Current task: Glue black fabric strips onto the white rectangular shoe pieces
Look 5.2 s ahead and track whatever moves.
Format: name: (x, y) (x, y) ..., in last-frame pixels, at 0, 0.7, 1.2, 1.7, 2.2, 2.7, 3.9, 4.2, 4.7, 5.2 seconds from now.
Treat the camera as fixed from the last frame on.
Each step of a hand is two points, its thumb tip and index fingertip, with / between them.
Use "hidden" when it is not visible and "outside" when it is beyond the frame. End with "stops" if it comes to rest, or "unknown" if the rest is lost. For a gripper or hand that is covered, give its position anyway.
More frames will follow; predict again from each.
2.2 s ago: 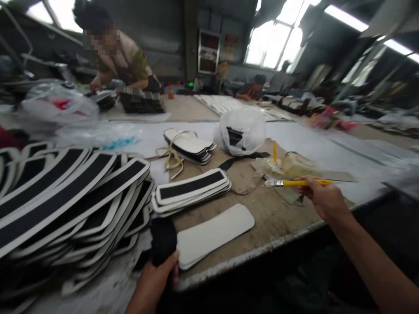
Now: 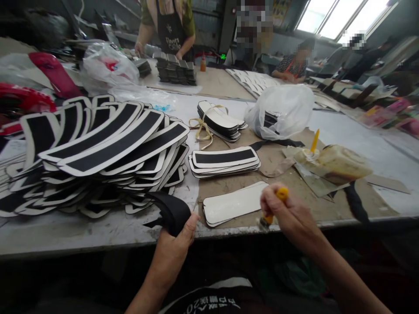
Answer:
yellow-handled glue brush: (272, 208) (234, 235) (239, 198) (229, 196) (264, 187) (270, 189) (299, 207) (298, 206) (294, 206) (293, 216)
bundle of black fabric strips: (172, 212) (183, 239) (179, 211) (183, 202) (191, 195) (193, 196) (191, 197) (180, 199) (178, 199) (171, 197)
white rectangular shoe piece: (236, 203) (236, 203) (236, 203) (236, 203) (236, 203) (236, 203) (250, 201) (246, 200) (241, 200) (238, 207)
black fabric strip: hidden (219, 211) (252, 209) (236, 205) (240, 201) (237, 204) (250, 202) (246, 201) (241, 201) (238, 208)
left hand: (198, 213)/(197, 219) (208, 240)/(215, 250) (206, 216)/(202, 215) (212, 208)/(207, 218) (211, 207)/(206, 227) (215, 206)/(211, 228) (211, 209)/(207, 228) (204, 207)/(198, 221) (197, 206)/(193, 210) (194, 204)/(184, 201)
right hand: (264, 194)/(261, 205) (222, 205)/(221, 210) (230, 209)/(243, 211) (226, 207)/(236, 208) (256, 194)/(263, 197) (262, 189)/(267, 190) (277, 187)/(284, 193) (280, 187)/(284, 193) (277, 188)/(283, 196) (274, 198)/(280, 206)

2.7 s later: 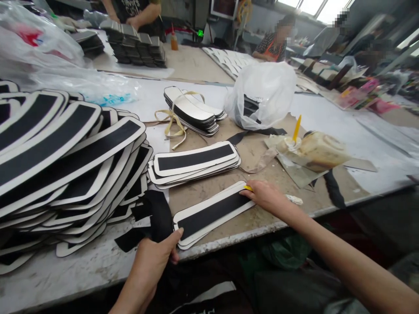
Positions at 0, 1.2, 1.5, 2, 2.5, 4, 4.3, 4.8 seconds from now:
yellow-handled glue brush: (251, 189) (282, 213) (281, 214) (276, 215) (275, 230) (261, 249) (266, 240) (271, 218)
bundle of black fabric strips: (155, 218) (150, 220) (130, 230) (131, 227) (120, 227) (111, 237) (117, 231) (128, 223)
white rectangular shoe piece: (213, 215) (227, 214) (221, 216) (216, 215) (211, 226) (203, 235) (204, 229) (214, 211)
black fabric strip: (213, 215) (227, 214) (221, 216) (215, 216) (211, 227) (202, 236) (204, 230) (214, 212)
left hand: (184, 225)/(179, 257) (180, 229)/(172, 259) (166, 234)/(157, 255) (159, 232)/(156, 236) (151, 232)/(144, 225) (143, 240)/(145, 243) (149, 231)/(147, 223) (150, 221)/(158, 227)
right hand: (243, 191)/(248, 191) (257, 191)/(266, 196) (260, 193)/(265, 197) (256, 196)/(264, 203) (254, 209)/(261, 215) (251, 214)/(257, 223) (250, 209)/(257, 220) (249, 194)/(252, 202)

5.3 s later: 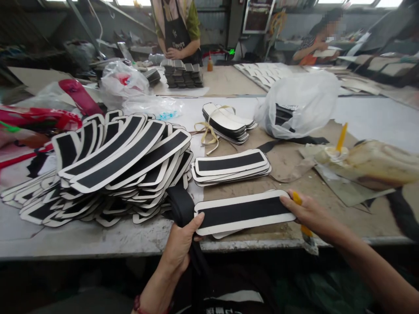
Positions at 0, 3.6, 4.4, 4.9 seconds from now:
yellow-handled glue brush: (303, 223) (330, 191) (290, 206) (287, 213)
bundle of black fabric strips: (181, 206) (197, 209) (194, 212) (195, 212)
white rectangular shoe piece: (243, 212) (233, 166) stops
black fabric strip: (243, 212) (233, 166) stops
left hand: (206, 213)/(200, 212) (216, 220)/(212, 240) (212, 224)/(210, 242) (213, 224)/(210, 242)
right hand: (279, 197)/(286, 207) (328, 192)/(321, 189) (290, 202)/(290, 202) (281, 215)/(275, 210)

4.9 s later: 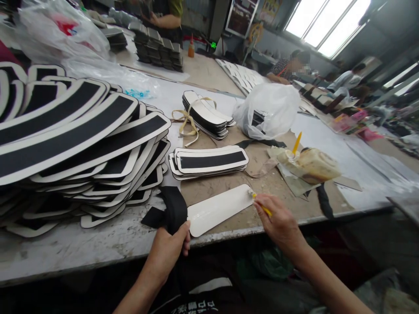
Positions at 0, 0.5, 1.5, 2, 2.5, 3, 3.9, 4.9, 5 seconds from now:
yellow-handled glue brush: (261, 204) (243, 216) (247, 219) (226, 205) (216, 200) (215, 200) (252, 188) (262, 181) (261, 185)
bundle of black fabric strips: (171, 209) (151, 218) (157, 240) (165, 214) (170, 207) (172, 206) (174, 205) stops
black fabric strip: hidden hidden (248, 185) (231, 218) (224, 212) (224, 212) (222, 209) stops
left hand: (192, 220)/(188, 240) (175, 221)/(177, 229) (185, 251)/(184, 257) (193, 225)/(189, 227) (196, 219)/(189, 230) (193, 218)/(187, 235) (196, 214)/(189, 242) (198, 216)/(192, 244) (198, 216)/(191, 245)
right hand: (256, 207)/(251, 202) (234, 202)/(231, 213) (236, 187)/(236, 188) (219, 220)/(231, 219) (214, 214)/(223, 211) (214, 213)/(220, 212) (245, 189)/(250, 192) (253, 181)/(256, 186) (253, 184)/(258, 191)

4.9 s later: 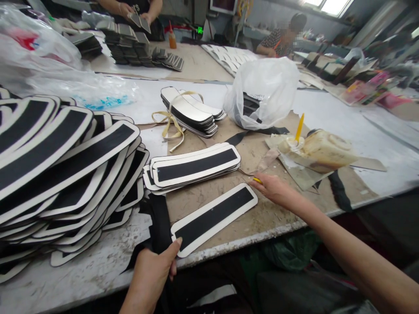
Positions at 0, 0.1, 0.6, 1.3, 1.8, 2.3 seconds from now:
yellow-handled glue brush: (259, 181) (257, 185) (277, 226) (275, 263) (275, 259) (272, 256)
bundle of black fabric strips: (158, 225) (155, 227) (130, 244) (101, 270) (99, 273) (97, 272)
white rectangular shoe piece: (215, 219) (214, 220) (220, 220) (203, 238) (208, 236) (214, 229)
black fabric strip: (215, 219) (214, 219) (223, 216) (206, 230) (210, 229) (216, 224)
left hand: (182, 234)/(174, 273) (182, 235)/(173, 274) (161, 257)/(158, 253) (138, 274)/(137, 247) (136, 279)/(134, 247) (131, 276)/(138, 255)
right hand: (248, 182)/(252, 186) (247, 185)/(255, 192) (250, 204)/(266, 215) (246, 231)/(255, 235) (249, 232)/(259, 239) (251, 224)/(260, 234)

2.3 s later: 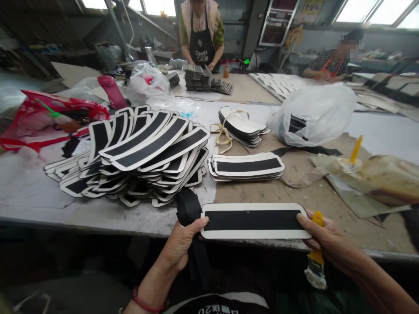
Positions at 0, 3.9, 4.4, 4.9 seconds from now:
yellow-handled glue brush: (317, 249) hidden hidden (176, 191)
bundle of black fabric strips: (189, 208) hidden hidden (146, 208)
white rectangular shoe piece: (255, 221) (244, 162) stops
black fabric strip: (255, 221) (244, 162) stops
stack of plain white shoe pieces: hidden (260, 109) (302, 96) (289, 193)
right hand: (297, 217)/(304, 230) (278, 95)/(286, 92) (330, 79)/(349, 67) (319, 205)/(328, 191)

